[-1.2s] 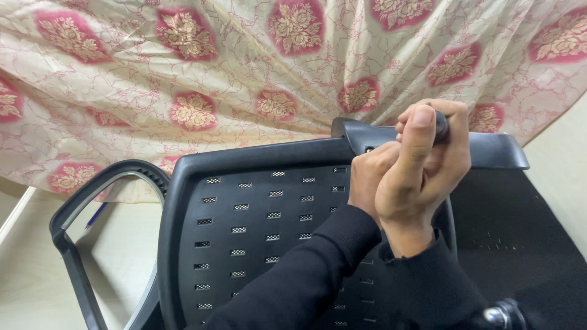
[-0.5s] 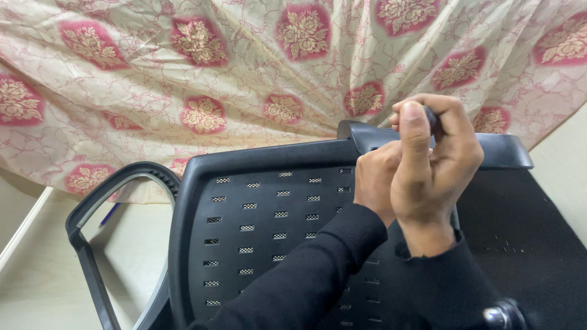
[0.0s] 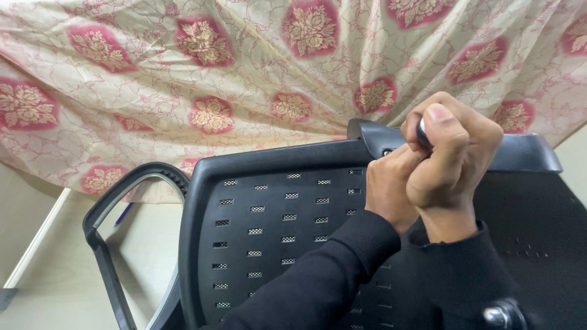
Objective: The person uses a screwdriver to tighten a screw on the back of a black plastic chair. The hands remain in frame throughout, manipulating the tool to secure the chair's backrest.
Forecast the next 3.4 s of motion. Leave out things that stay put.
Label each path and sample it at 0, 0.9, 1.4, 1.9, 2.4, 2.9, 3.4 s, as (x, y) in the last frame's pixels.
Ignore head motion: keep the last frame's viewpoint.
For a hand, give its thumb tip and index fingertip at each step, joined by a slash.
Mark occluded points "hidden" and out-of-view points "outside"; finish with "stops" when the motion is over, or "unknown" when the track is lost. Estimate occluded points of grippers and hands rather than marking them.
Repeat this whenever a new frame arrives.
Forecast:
black-handled screwdriver: (423, 135) (417, 133) (408, 142) (448, 130) (451, 135) (457, 128) (435, 137)
left hand: (437, 172)/(433, 158) (432, 170)/(426, 161) (429, 167)/(423, 161) (434, 163)/(426, 160) (444, 155)/(433, 156) (440, 159)/(435, 150) (437, 156)/(434, 149)
right hand: (444, 111)/(414, 144) (439, 105)/(409, 142) (409, 112)/(394, 150) (437, 111)/(414, 139) (473, 102)/(438, 133) (497, 102)/(445, 128) (453, 111)/(420, 126)

